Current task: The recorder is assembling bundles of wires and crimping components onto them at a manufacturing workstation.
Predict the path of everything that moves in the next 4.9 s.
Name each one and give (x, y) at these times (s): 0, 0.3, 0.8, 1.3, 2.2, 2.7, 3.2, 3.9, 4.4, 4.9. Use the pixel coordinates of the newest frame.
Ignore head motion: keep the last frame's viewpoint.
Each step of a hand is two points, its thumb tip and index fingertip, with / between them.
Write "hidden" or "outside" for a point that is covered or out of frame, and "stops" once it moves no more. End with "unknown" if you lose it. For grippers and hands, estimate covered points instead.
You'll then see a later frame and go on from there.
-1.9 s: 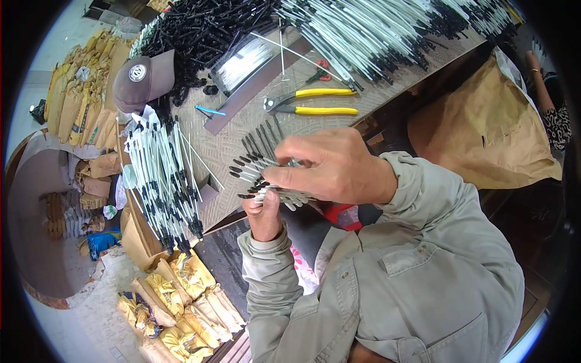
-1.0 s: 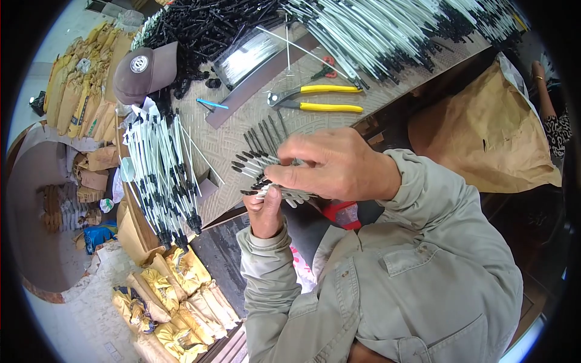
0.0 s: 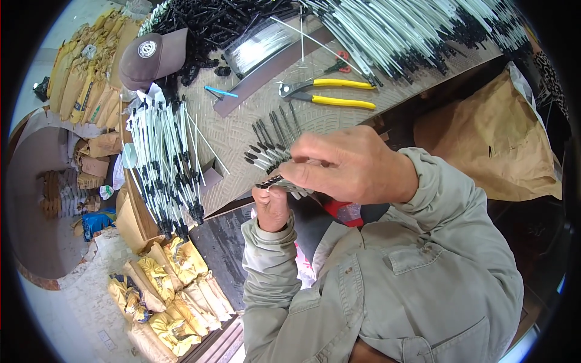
thin metal wire: (274, 180) (274, 181) (272, 183) (267, 183) (276, 175) (273, 167) (272, 171) (280, 170) (287, 168) (282, 165)
left hand: (271, 189)/(281, 159) (260, 189)/(288, 161) (259, 197)/(286, 160) (277, 195)/(293, 175) (309, 179)/(311, 164) (306, 173)/(309, 159) (306, 177)/(308, 160) unknown
right hand: (311, 176)/(294, 169) (311, 179)/(295, 171) (311, 181)/(294, 171) (307, 185)/(285, 177) (262, 43)/(267, 42) (264, 44)/(264, 45) (281, 81)/(273, 81) (310, 125)/(284, 120) (295, 128)/(283, 123) (293, 126)/(281, 120)

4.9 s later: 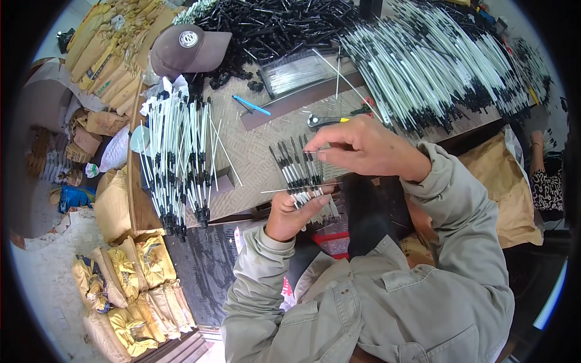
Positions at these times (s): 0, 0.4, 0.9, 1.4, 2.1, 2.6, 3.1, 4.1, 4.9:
bundle of white and black ribs: (303, 180) (302, 179) (301, 181) (300, 181) (300, 183) (299, 183) (299, 182) (301, 187) (299, 209)
thin metal wire: (300, 188) (299, 184) (296, 186) (296, 188) (296, 192) (292, 196) (291, 194) (287, 201) (285, 219)
thin metal wire: (319, 152) (311, 151) (304, 153) (298, 154) (298, 156) (291, 161) (291, 157) (283, 167) (284, 189)
left hand: (325, 200)/(329, 189) (323, 200)/(329, 187) (322, 200)/(328, 185) (322, 201)/(328, 186) (324, 202)/(329, 188) (318, 207)/(326, 196) (319, 205)/(325, 194) (311, 212)/(304, 201) (307, 224)/(314, 216)
right hand: (328, 155)/(316, 146) (319, 155)/(307, 152) (312, 157)/(301, 151) (307, 156)/(299, 150) (304, 161)/(301, 154) (296, 166)/(287, 160) (294, 159)/(281, 152) (292, 175)/(279, 168) (291, 198)/(289, 188)

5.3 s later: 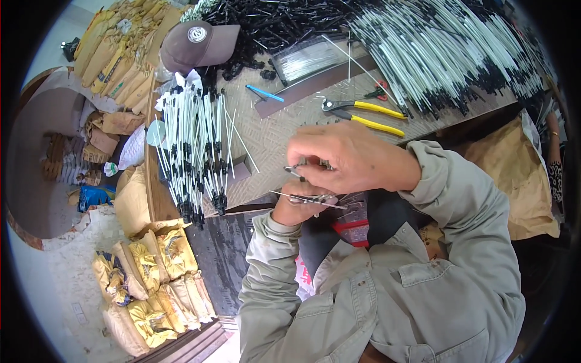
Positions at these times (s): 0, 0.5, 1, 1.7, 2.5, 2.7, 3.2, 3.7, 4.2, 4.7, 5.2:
bundle of white and black ribs: (310, 184) (317, 184) (314, 186) (310, 200) (310, 200) (316, 180) (319, 168) (315, 174) (315, 175) (314, 180) (311, 188)
thin metal wire: (309, 200) (319, 199) (309, 202) (300, 214) (304, 214) (293, 205) (302, 186) stops
thin metal wire: (304, 165) (307, 169) (308, 168) (306, 176) (298, 168) (301, 171) (312, 151) (305, 154) (295, 153) (291, 151) (298, 148)
thin metal pin: hidden hidden hidden hidden hidden hidden hidden hidden (306, 151) (302, 151) (298, 164)
left hand: (330, 203)/(333, 192) (334, 206)/(342, 195) (334, 206)/(335, 189) (333, 207)/(330, 179) (332, 192)/(321, 166) (328, 203)/(331, 190) (331, 193)/(337, 180) (332, 194)/(338, 182) (330, 193)/(335, 182) (329, 192)/(289, 167) (332, 195)/(286, 176)
right hand: (308, 172)/(305, 162) (312, 171)/(309, 164) (312, 167)/(316, 162) (308, 181)/(311, 176) (307, 171)/(307, 166) (330, 117)/(326, 113) (368, 92)/(369, 91) (339, 138)/(328, 132) (333, 143)/(324, 140) (326, 150)/(324, 145) (329, 163)/(322, 159)

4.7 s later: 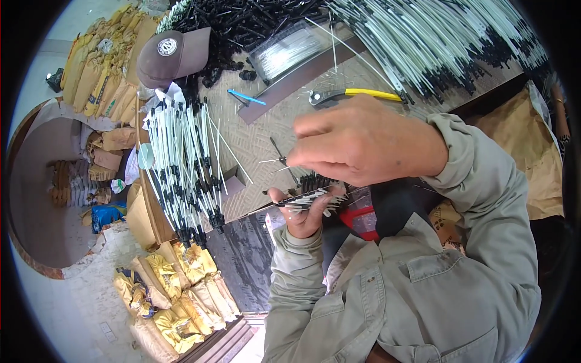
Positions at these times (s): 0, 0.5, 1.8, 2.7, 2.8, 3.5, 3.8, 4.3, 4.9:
bundle of white and black ribs: (309, 188) (308, 196) (299, 199) (295, 202) (295, 202) (312, 176) (324, 165) (331, 164) (330, 171)
thin metal wire: (294, 199) (298, 197) (281, 203) (281, 204) (281, 205) (309, 185) (326, 176) (336, 172) (325, 178)
thin metal wire: (281, 160) (289, 154) (279, 162) (277, 163) (278, 163) (304, 146) (328, 140) (336, 137) (318, 139)
thin metal pin: (285, 169) (283, 184) (282, 173) (278, 178) (279, 177) (289, 180) (292, 179) (297, 178) (304, 177)
left hand: (328, 198)/(279, 180) (332, 199)/(278, 189) (329, 201)/(259, 183) (327, 202)/(257, 188) (327, 202)/(262, 185) (333, 194)/(295, 169) (343, 192)/(303, 164) (349, 192)/(315, 163) (344, 192)/(328, 169)
right hand: (313, 163)/(310, 159) (317, 178)/(309, 175) (323, 177)/(317, 166) (323, 180)/(315, 169) (323, 181)/(315, 170) (323, 181)/(309, 180) (336, 171)/(307, 168) (328, 181)/(301, 175) (325, 178)/(305, 175)

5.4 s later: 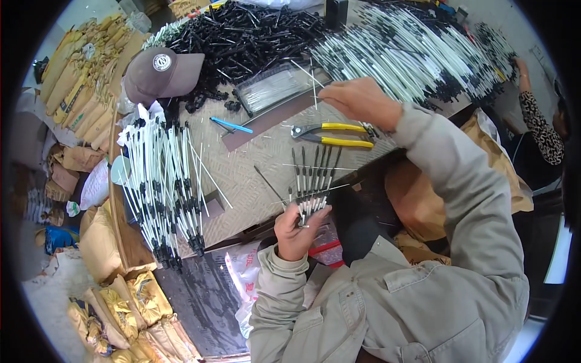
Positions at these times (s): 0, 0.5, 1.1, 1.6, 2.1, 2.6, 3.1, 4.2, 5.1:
bundle of white and black ribs: (310, 190) (305, 204) (297, 219) (291, 223) (295, 217) (298, 216) (296, 225) (307, 212) (299, 211)
thin metal wire: (310, 194) (295, 213) (287, 226) (279, 233) (289, 228) (298, 226) (285, 234) (301, 218) (313, 255)
thin metal wire: (318, 167) (296, 178) (284, 203) (277, 204) (284, 199) (293, 198) (281, 208) (281, 193) (305, 228)
left hand: (323, 212)/(316, 204) (316, 218)/(316, 209) (313, 228)/(311, 218) (310, 230)/(304, 218) (315, 228)/(312, 217) (318, 229)/(321, 218) (311, 236)/(314, 215) (331, 222)/(332, 210) (324, 244)/(331, 226)
right hand: (331, 104)/(325, 97) (303, 185)/(295, 178) (297, 198)/(300, 191) (291, 202)/(299, 192) (289, 202)/(289, 194) (295, 207)/(279, 199) (289, 210)/(284, 205) (298, 182)/(298, 178) (305, 208)/(281, 197)

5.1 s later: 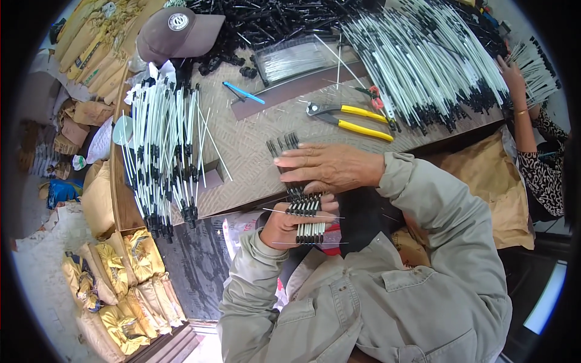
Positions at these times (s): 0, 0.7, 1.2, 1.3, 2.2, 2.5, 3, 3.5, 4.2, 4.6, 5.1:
thin metal wire: (307, 243) (302, 239) (301, 226) (303, 223) (307, 217) (302, 225) (324, 222) (323, 223) (312, 231) (316, 236) (319, 235)
thin metal wire: (304, 214) (297, 217) (290, 210) (291, 209) (293, 205) (293, 209) (319, 208) (318, 209) (307, 218) (311, 224) (314, 222)
left hand: (321, 233)/(332, 217) (317, 236)/(329, 210) (278, 259)/(266, 204) (286, 242)/(285, 182) (303, 204)/(325, 162) (284, 210)/(311, 167) (298, 219)/(316, 171) (296, 217)/(314, 171) (295, 215)/(312, 169) (296, 212)/(312, 170) (293, 205)/(313, 170)
right hand: (308, 193)/(285, 177) (297, 171)/(276, 142) (293, 166)/(276, 138) (294, 163)/(278, 136) (396, 231)/(393, 225) (388, 223)/(389, 218) (300, 59)/(303, 57) (301, 56)/(302, 57) (334, 139)/(329, 136) stops

